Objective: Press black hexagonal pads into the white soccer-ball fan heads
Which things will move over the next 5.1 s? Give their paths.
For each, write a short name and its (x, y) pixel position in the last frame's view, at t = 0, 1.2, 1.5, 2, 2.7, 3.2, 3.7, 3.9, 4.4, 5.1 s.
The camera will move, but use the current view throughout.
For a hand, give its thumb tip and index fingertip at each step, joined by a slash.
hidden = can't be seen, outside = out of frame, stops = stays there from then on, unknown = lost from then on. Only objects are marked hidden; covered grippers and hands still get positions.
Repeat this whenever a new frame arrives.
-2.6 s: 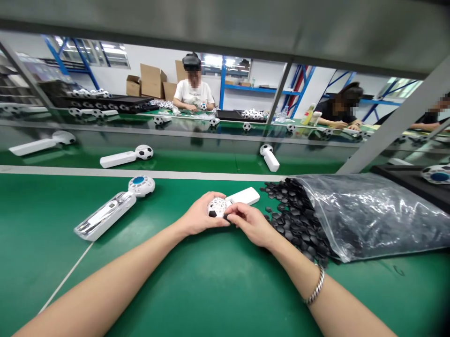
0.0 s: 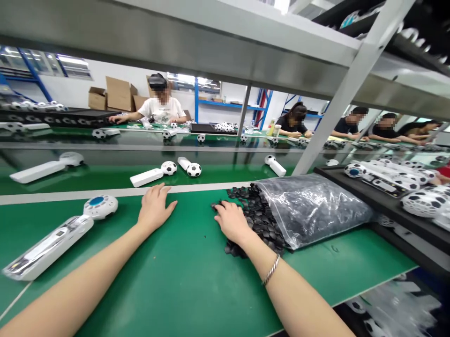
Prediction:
white soccer-ball fan: (53, 167) (74, 164) (95, 162) (122, 166) (166, 225) (166, 232) (165, 233) (161, 230) (165, 230) (164, 227)
black hexagonal pad: hidden hidden hidden hidden (190, 230) (180, 237) (177, 236) (167, 236) hidden hidden
black hexagonal pad: hidden hidden hidden hidden hidden hidden hidden (193, 228) (190, 230) (179, 235)
left hand: (173, 201)/(170, 188) (80, 178)/(57, 170) (92, 171)/(67, 163) (113, 177)/(105, 186) (178, 236)/(182, 202) (185, 242)/(186, 215) (174, 242)/(179, 215) (158, 234)/(179, 215) (164, 239)/(185, 215) (184, 243)/(184, 217)

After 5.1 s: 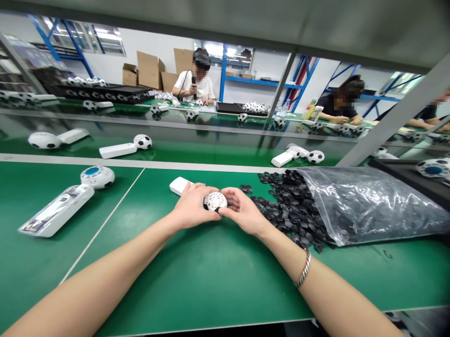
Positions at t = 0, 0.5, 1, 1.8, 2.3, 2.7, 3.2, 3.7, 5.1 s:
white soccer-ball fan: (209, 199) (208, 201) (214, 201) (210, 199) (214, 198) (213, 198) (216, 199) (214, 198) (224, 200)
left hand: (221, 217)/(220, 194) (224, 218)/(222, 197) (219, 220)/(221, 194) (221, 220)/(223, 195) (215, 219)/(226, 199) (217, 219)/(227, 200) (219, 216)/(226, 199) (228, 225)/(217, 195) (221, 213)/(225, 198)
right hand: (221, 211)/(222, 195) (220, 211)/(216, 194) (219, 210)/(221, 195) (242, 202)/(241, 201) (243, 203)/(239, 204) (227, 211)/(222, 212) (227, 196)/(226, 192) (247, 202)/(242, 204) (221, 207)/(224, 204)

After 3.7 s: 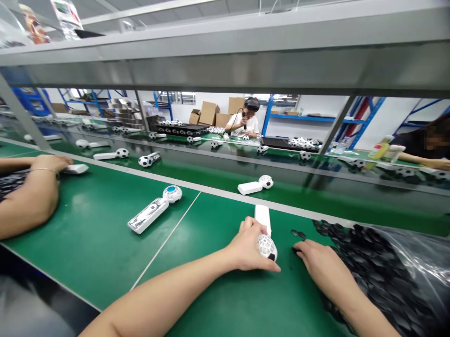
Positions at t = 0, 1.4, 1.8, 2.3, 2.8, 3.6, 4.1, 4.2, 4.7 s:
white soccer-ball fan: (264, 237) (277, 242) (272, 225) (237, 177) (390, 214) stops
soccer-ball fan with blue center: (155, 209) (155, 209) (155, 209) (155, 209) (166, 201) (254, 259) (268, 279) stops
black hexagonal pad: hidden hidden hidden hidden hidden (307, 239) (296, 240) (298, 239) (286, 255)
left hand: (282, 276)/(268, 234) (273, 257)/(277, 240) (271, 236)/(267, 217) (244, 193)/(233, 181) (190, 192)/(176, 173) (278, 242)/(271, 214) (283, 256)/(283, 229) (281, 256)/(282, 228) (279, 258)/(274, 227)
right hand: (301, 252)/(294, 253) (274, 249)/(278, 247) (278, 242)/(281, 232) (301, 243)/(300, 237) (299, 240)/(298, 243) (308, 243)/(305, 240) (295, 242)/(298, 239) (296, 243)/(298, 240) (290, 255)/(287, 255)

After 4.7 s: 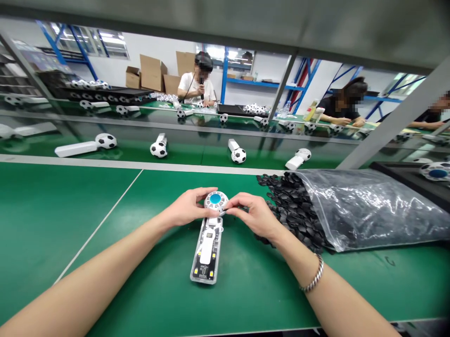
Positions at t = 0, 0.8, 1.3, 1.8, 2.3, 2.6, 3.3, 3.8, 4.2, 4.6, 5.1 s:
soccer-ball fan with blue center: (210, 236) (211, 236) (211, 238) (210, 237) (203, 233) (200, 212) (202, 205) (201, 205) (202, 204) (205, 203) (207, 203)
black hexagonal pad: (225, 211) (223, 210) (222, 210) (222, 213) (222, 216) (214, 206) (208, 206) (207, 207) hidden hidden hidden
black hexagonal pad: hidden hidden hidden hidden hidden hidden hidden (233, 199) (223, 209) stops
left hand: (219, 215)/(219, 190) (221, 212)/(222, 192) (221, 212)/(222, 192) (227, 239)/(218, 189) (216, 231)/(220, 187) (201, 218)/(217, 186) (198, 213)/(218, 187) (206, 214)/(217, 189) (220, 215)/(216, 189) (221, 212)/(218, 191) (221, 211)/(217, 190)
right hand: (228, 210)/(226, 211) (225, 210)/(226, 199) (224, 211)/(220, 192) (221, 216)/(217, 194) (231, 202)/(230, 186) (248, 200)/(245, 201) (243, 196)/(240, 198) (237, 199)/(235, 199) (227, 210)/(226, 209) (224, 209)/(224, 199) (223, 208)/(219, 192)

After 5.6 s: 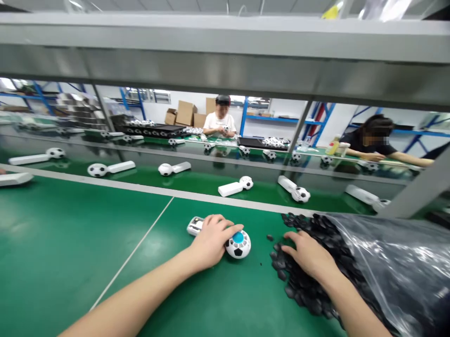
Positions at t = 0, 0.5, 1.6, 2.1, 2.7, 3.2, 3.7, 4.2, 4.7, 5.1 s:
soccer-ball fan with blue center: (226, 239) (229, 237) (227, 231) (227, 231) (233, 235) (235, 237) stops
white soccer-ball fan: (174, 168) (174, 168) (199, 173) (164, 213) (158, 216) stops
black hexagonal pad: hidden hidden hidden (261, 237) (251, 254) (247, 260) (246, 258) stops
left hand: (222, 242)/(244, 227) (239, 267)/(244, 230) (199, 179)/(195, 171) (161, 225)/(161, 211) (244, 264)/(245, 232) (245, 265)/(247, 238) (243, 263)/(250, 239) (244, 263)/(250, 238) (244, 267)/(249, 238) (245, 262)/(249, 239)
right hand: (285, 243)/(284, 238) (293, 240)/(291, 244) (276, 239)/(268, 239) (266, 238)/(260, 236) (254, 256)/(253, 255) (250, 261)/(252, 260) (249, 263)/(247, 238) (249, 261)/(249, 238) (245, 257)/(246, 238) (241, 260)/(245, 239)

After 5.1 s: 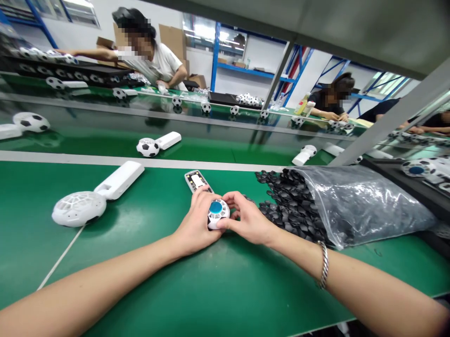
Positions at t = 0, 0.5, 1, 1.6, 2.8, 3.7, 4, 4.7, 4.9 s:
soccer-ball fan with blue center: (212, 202) (210, 204) (218, 203) (215, 201) (216, 201) (219, 200) (219, 199) (218, 198) (212, 192)
black hexagonal pad: (219, 221) (215, 222) (208, 221) (198, 216) (200, 217) hidden hidden hidden hidden
black hexagonal pad: hidden hidden hidden (243, 192) (227, 214) (218, 219) (217, 219) (215, 215) (203, 206)
left hand: (221, 224)/(224, 203) (220, 234)/(223, 204) (215, 228)/(226, 200) (209, 225)/(218, 196) (209, 226)/(220, 197) (215, 224)/(222, 198) (214, 222)/(223, 199) (216, 222)/(217, 195) (206, 214)/(207, 186)
right hand: (217, 224)/(220, 203) (241, 199)/(242, 190) (242, 196)/(243, 193) (245, 194)/(240, 192) (230, 215)/(227, 214) (219, 220)/(224, 213) (220, 220)/(219, 197) (236, 206)/(233, 193) (257, 211)/(254, 204)

